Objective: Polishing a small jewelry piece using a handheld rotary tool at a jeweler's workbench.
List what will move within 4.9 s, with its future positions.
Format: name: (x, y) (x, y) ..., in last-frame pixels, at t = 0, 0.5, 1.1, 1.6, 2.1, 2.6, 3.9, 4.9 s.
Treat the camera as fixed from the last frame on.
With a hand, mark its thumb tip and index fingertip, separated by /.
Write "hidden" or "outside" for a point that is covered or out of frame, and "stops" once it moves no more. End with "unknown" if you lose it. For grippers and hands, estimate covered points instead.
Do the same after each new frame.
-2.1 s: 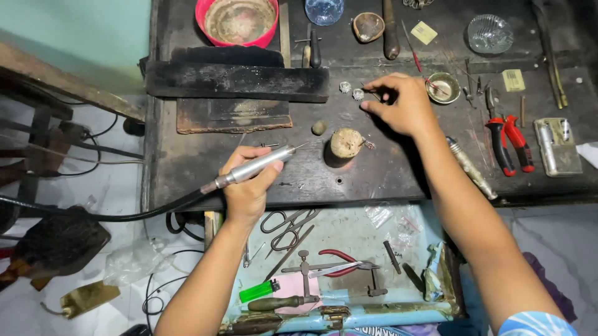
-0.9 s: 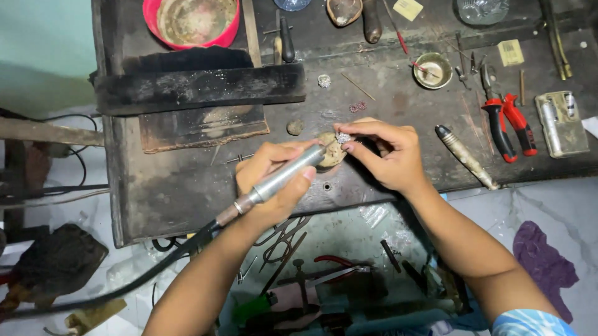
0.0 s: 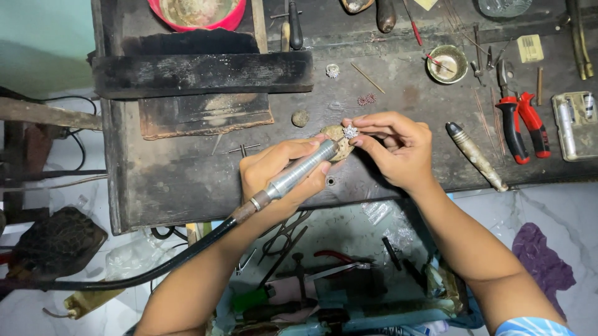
silver rotary tool handpiece with black flexible shaft: (298, 171) (299, 172) (300, 172) (304, 176) (307, 177) (313, 172) (299, 170) (303, 170)
left hand: (326, 163)/(316, 153) (327, 164)/(318, 153) (328, 164)/(319, 155) (329, 161)/(321, 152) (329, 166)/(322, 155) (338, 162)/(325, 151) (329, 164)/(315, 149) (328, 165)/(318, 149)

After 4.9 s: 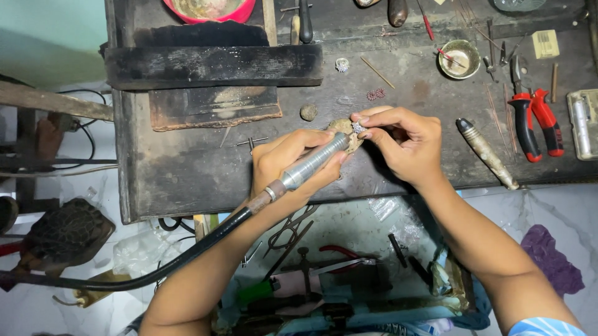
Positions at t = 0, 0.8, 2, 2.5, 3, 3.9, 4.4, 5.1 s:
silver rotary tool handpiece with black flexible shaft: (311, 162) (326, 167) (305, 158) (320, 165) (335, 174) (329, 186) (330, 184) (330, 178)
left hand: (336, 157)/(326, 142) (350, 154)/(341, 146) (337, 153)/(327, 136) (344, 152)/(335, 142) (349, 153)/(350, 152) (351, 163)/(345, 155) (350, 164)/(343, 155) (350, 156)/(345, 153)

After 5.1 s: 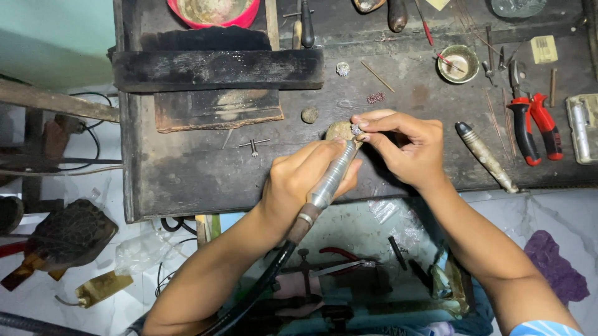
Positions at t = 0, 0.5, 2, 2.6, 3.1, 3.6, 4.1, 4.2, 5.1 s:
silver rotary tool handpiece with black flexible shaft: (330, 179) (330, 173) (307, 160) (307, 159) (309, 161) (318, 162) (330, 169) (318, 166) (314, 170)
left hand: (350, 157)/(344, 154) (352, 153)/(345, 152) (333, 153)/(326, 138) (335, 153)/(327, 138) (338, 152)/(330, 138) (343, 149)/(336, 139) (350, 149)/(349, 145) (347, 149)/(343, 143) (339, 155)/(334, 145)
right hand: (358, 131)/(361, 129) (356, 131)/(360, 129) (360, 134)/(370, 126) (359, 134)/(370, 131) (356, 133)/(369, 138) stops

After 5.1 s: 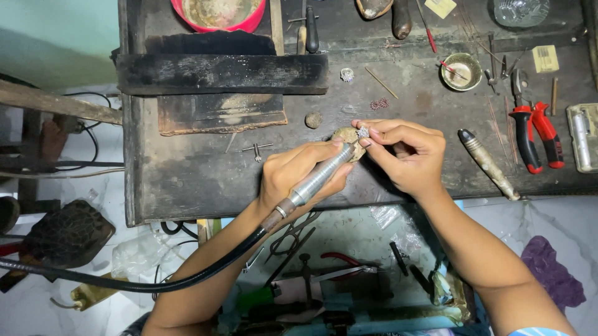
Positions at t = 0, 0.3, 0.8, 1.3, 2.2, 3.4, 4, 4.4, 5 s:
silver rotary tool handpiece with black flexible shaft: (319, 177) (319, 178) (319, 177) (322, 176) (317, 176) (321, 180) (325, 177) (334, 171) (309, 173)
small silver flower-shaped jewelry piece: (363, 132) (363, 132) (362, 132) (362, 132) (364, 132) (363, 133) (363, 134) (362, 134) (387, 136)
left hand: (344, 162)/(339, 152) (345, 162)/(338, 152) (345, 162)/(338, 153) (347, 158)/(341, 151) (345, 164)/(339, 152) (347, 166)/(340, 156) (350, 161)/(342, 154) (354, 152)/(349, 151) (340, 164)/(335, 147)
right hand: (360, 139)/(372, 147) (360, 137)/(373, 147) (360, 138)/(371, 146) (359, 136)/(369, 147) (364, 141)/(369, 126) (365, 141)/(373, 136) (359, 139)/(368, 136) (358, 140)/(368, 137) (382, 141)/(391, 129)

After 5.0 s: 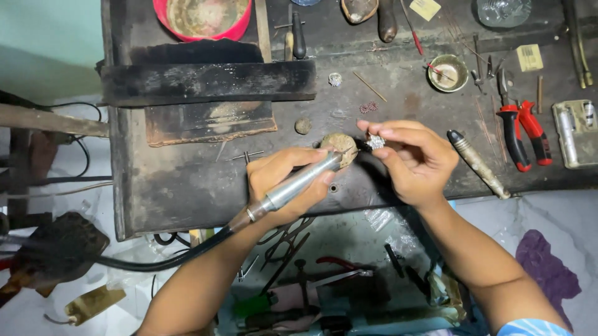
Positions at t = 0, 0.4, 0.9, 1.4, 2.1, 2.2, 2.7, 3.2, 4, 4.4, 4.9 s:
silver rotary tool handpiece with black flexible shaft: (299, 182) (305, 188) (303, 186) (300, 183) (308, 182) (308, 183) (314, 185) (306, 181) (306, 182) (307, 180) (314, 169)
small silver flower-shaped jewelry piece: (376, 142) (382, 163) (381, 160) (357, 130) (352, 135) stops
left hand: (329, 172)/(323, 155) (337, 176)/(329, 161) (333, 173)/(328, 158) (330, 171)/(322, 154) (335, 170)/(327, 158) (335, 170)/(327, 157) (340, 170)/(330, 160) (334, 167)/(326, 154) (333, 167)/(323, 159) (335, 166)/(325, 156) (345, 155)/(333, 147)
right hand: (370, 147)/(379, 134) (377, 175)/(385, 157) (374, 171)/(388, 158) (358, 139)/(366, 124) (352, 136)/(359, 129) (351, 135)/(358, 129) (346, 134)/(354, 132) stops

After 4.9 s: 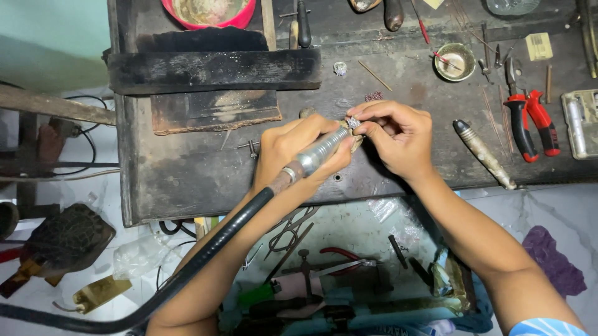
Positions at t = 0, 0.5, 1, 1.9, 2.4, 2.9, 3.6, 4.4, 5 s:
silver rotary tool handpiece with black flexible shaft: (319, 153) (319, 159) (302, 157) (304, 160) (306, 159) (310, 155) (293, 151) (298, 154) (299, 155)
left hand: (349, 139)/(338, 131) (347, 143)/(339, 136) (335, 145)/(324, 131) (337, 148)/(325, 134) (337, 149)/(326, 136) (341, 143)/(331, 130) (331, 140)/(319, 127) (332, 141)/(322, 129) (331, 141)/(322, 131)

